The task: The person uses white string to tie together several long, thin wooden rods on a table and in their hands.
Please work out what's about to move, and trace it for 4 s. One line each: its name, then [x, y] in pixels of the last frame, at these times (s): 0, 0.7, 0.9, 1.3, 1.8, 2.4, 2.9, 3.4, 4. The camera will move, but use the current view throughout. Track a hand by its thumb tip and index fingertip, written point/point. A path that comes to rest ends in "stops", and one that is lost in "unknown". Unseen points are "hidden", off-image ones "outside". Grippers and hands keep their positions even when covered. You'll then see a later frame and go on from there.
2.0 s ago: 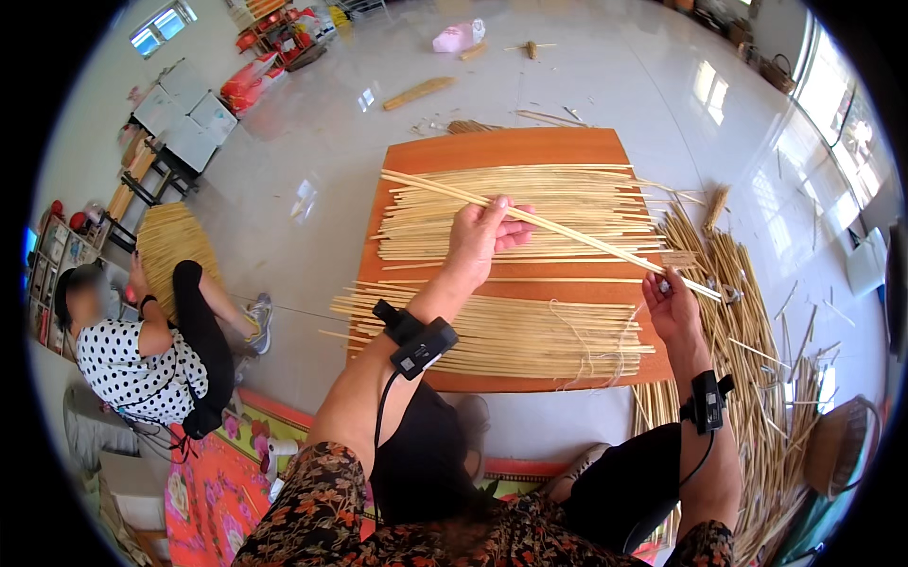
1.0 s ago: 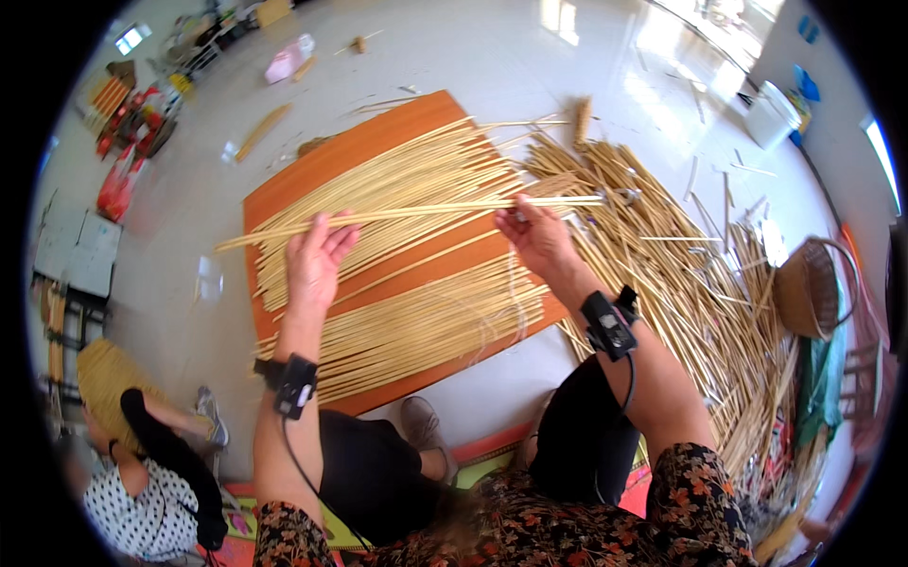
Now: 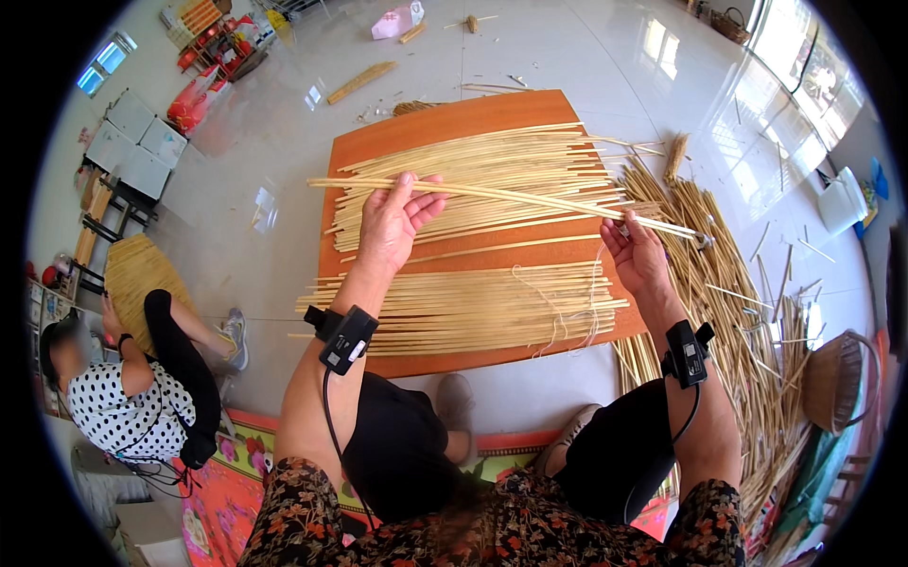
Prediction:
pair of long thin wooden rods: [508, 196] [505, 206] [507, 207] [508, 211] [503, 211] [501, 214] [524, 215] [505, 242] [490, 226]
left hand: [406, 175]/[419, 178] [397, 185]/[412, 191] [401, 186]/[417, 193] [377, 190]/[391, 194] [374, 191]/[390, 193] [426, 200]/[438, 200] [448, 225]/[454, 244] [495, 240]/[494, 232] [517, 230]/[527, 236]
right hand: [630, 214]/[623, 215] [630, 221]/[624, 224] [634, 222]/[627, 225] [635, 228]/[628, 228] [638, 229]/[631, 230] [619, 223]/[608, 227] [620, 221]/[606, 226] [598, 226]/[586, 234] [604, 224]/[590, 230]

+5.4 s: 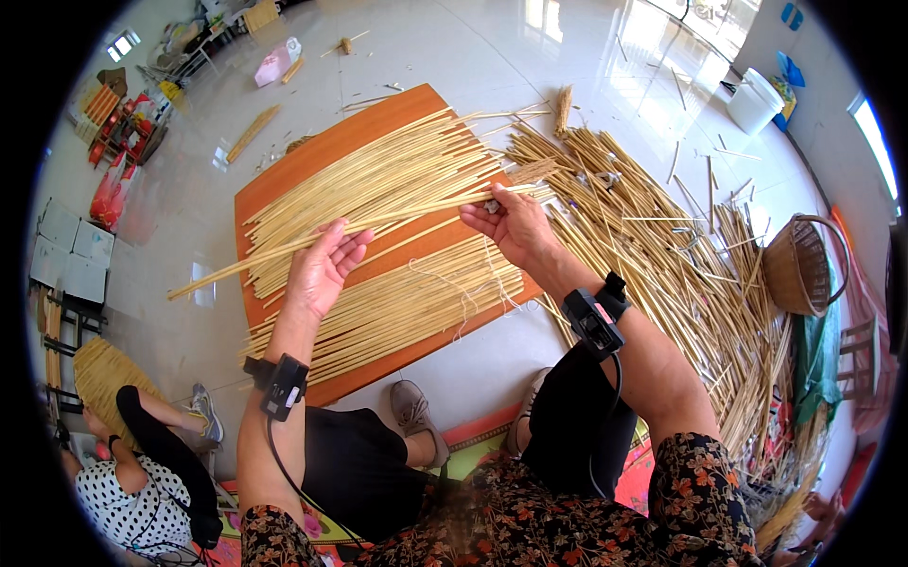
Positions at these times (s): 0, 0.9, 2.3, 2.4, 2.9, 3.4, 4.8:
pair of long thin wooden rods: [362, 225] [356, 230] [357, 226] [356, 224] [372, 226] [388, 221] [389, 217]
left hand: [340, 225]/[346, 223] [346, 227]/[352, 222] [309, 231]/[318, 230] [310, 230]/[319, 230] [325, 233]/[331, 231] [321, 228]/[331, 230] [297, 228]/[309, 235]
right hand: [500, 183]/[485, 195] [496, 185]/[487, 193] [507, 191]/[505, 195] [507, 192]/[506, 195] [497, 198]/[495, 202] [482, 197]/[475, 200] [500, 192]/[496, 195]

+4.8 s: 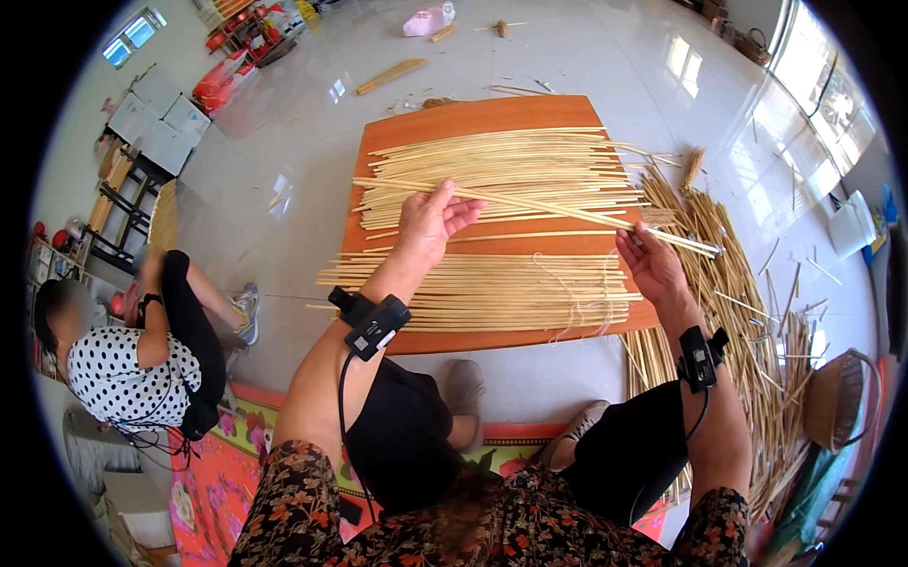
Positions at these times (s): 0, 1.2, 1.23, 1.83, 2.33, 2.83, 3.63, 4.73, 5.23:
left hand: [451, 180]/[459, 191] [419, 179]/[431, 183] [419, 179]/[430, 183] [421, 175]/[426, 186] [421, 174]/[426, 188] [419, 176]/[427, 186] [440, 183]/[446, 183] [455, 190]/[461, 178] [447, 184]/[457, 178]

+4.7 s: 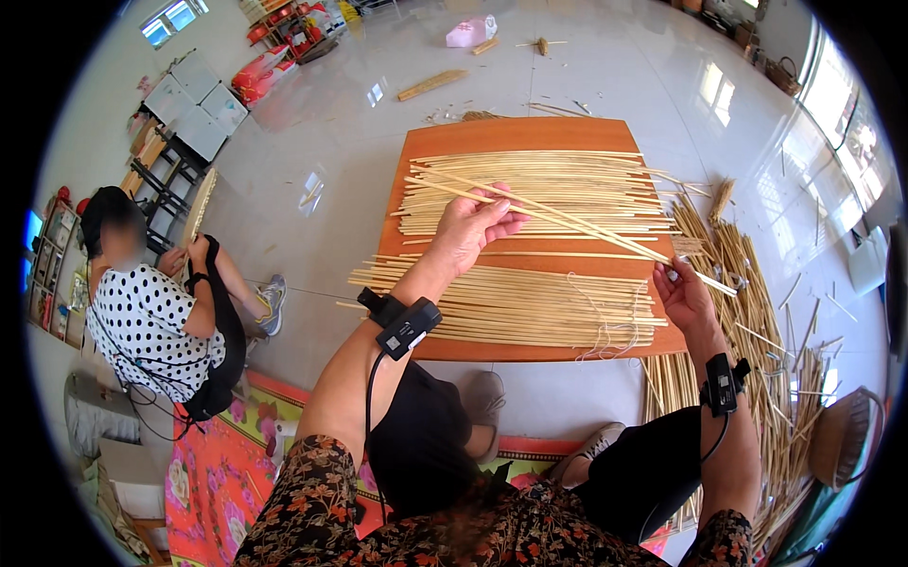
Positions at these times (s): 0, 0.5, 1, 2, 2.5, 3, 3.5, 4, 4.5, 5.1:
pair of long thin wooden rods: [576, 223] [573, 223] [582, 223] [534, 318] [531, 392] [497, 397] [501, 390] [500, 380] [498, 383] [521, 377]
left hand: [505, 202]/[510, 191] [498, 195]/[507, 190] [493, 193]/[500, 190] [460, 367]/[470, 340] [448, 446]/[450, 415] [392, 420]/[415, 397] [398, 399]/[409, 394] [404, 391]/[416, 390] [398, 391]/[412, 388] [340, 382]/[347, 372]
right hand: [677, 260]/[671, 262] [673, 260]/[668, 262] [673, 254]/[667, 255] [643, 280]/[633, 284] [651, 343]/[642, 343] [639, 352]/[631, 352] [635, 356]/[630, 350] [641, 350]/[636, 342] [634, 356]/[627, 349] [627, 359]/[616, 357]

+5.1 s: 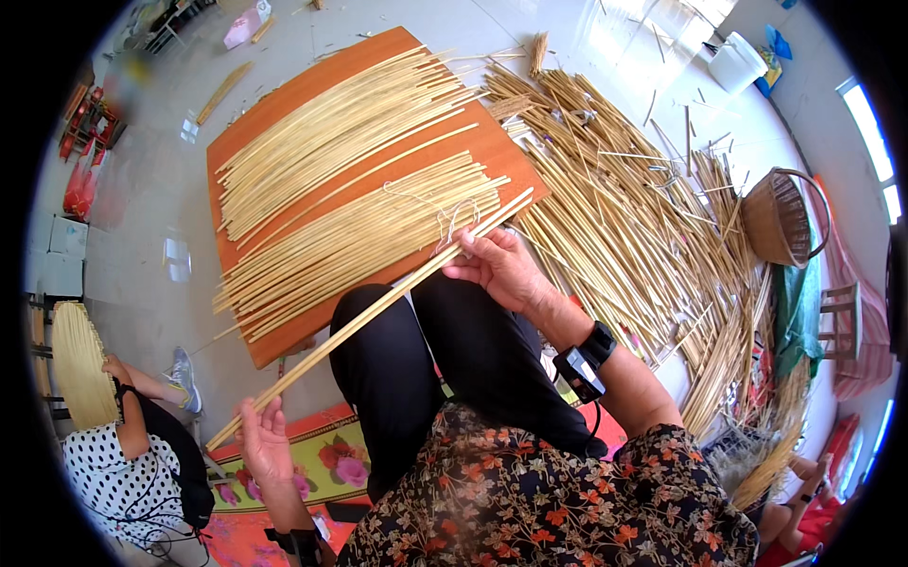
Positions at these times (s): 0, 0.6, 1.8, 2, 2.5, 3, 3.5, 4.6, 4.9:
pair of long thin wooden rods: [375, 309] [368, 311] [365, 312] [361, 315] [341, 327] [322, 330] [328, 325] [349, 300] [347, 302]
left hand: [243, 411]/[243, 399] [240, 411]/[244, 400] [237, 409]/[242, 398] [236, 409]/[242, 399] [238, 393]/[248, 386] [231, 385]/[240, 378] [235, 381]/[243, 374] [383, 300]/[394, 262] [391, 293]/[404, 255]
right hand: [468, 234]/[457, 237] [475, 224]/[464, 228] [472, 224]/[458, 234] [472, 225]/[459, 237] [485, 224]/[472, 229] [491, 215]/[479, 219] [494, 218]/[482, 222] [479, 229]/[462, 240] [479, 227]/[458, 239]

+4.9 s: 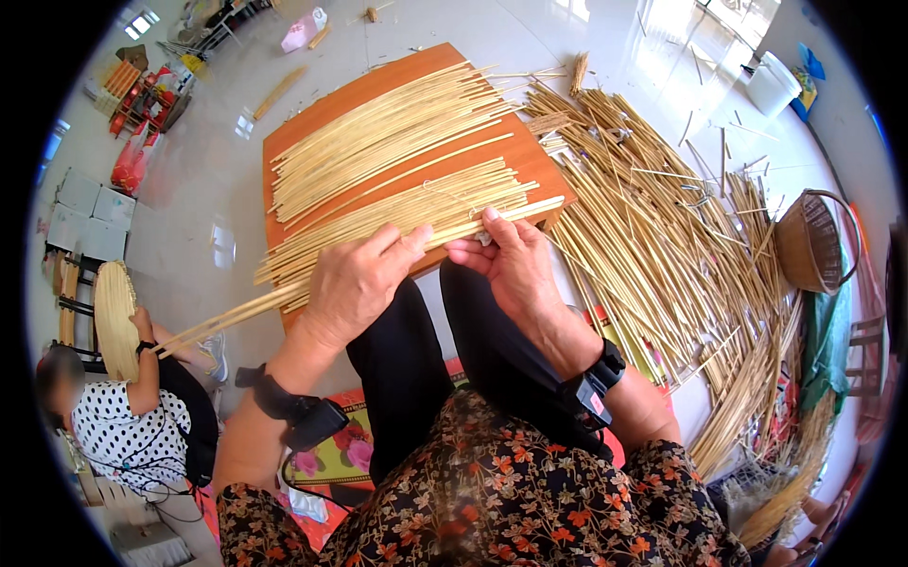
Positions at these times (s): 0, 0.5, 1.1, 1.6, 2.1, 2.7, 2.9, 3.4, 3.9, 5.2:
pair of long thin wooden rods: [372, 261] [305, 179] [360, 174] [384, 190] [386, 192] [374, 156] [360, 134] [349, 152] [353, 149] [356, 153]
white string with needle: [465, 201] [465, 201] [465, 201] [465, 201] [465, 201] [448, 179] [433, 163] [419, 167] stops
left hand: [412, 258]/[425, 225] [343, 158]/[349, 141] [395, 157]/[399, 151] [420, 183]/[422, 176] [420, 181]/[423, 176] [406, 148]/[412, 136] [396, 127]/[402, 107] [385, 141]/[386, 123] stops
right hand: [494, 209]/[476, 220] [513, 139]/[500, 150] [510, 112]/[497, 120] [514, 170]/[504, 166] [482, 141]/[481, 148] [440, 135]/[440, 147] [429, 137]/[426, 146] [426, 165]/[421, 160] stops

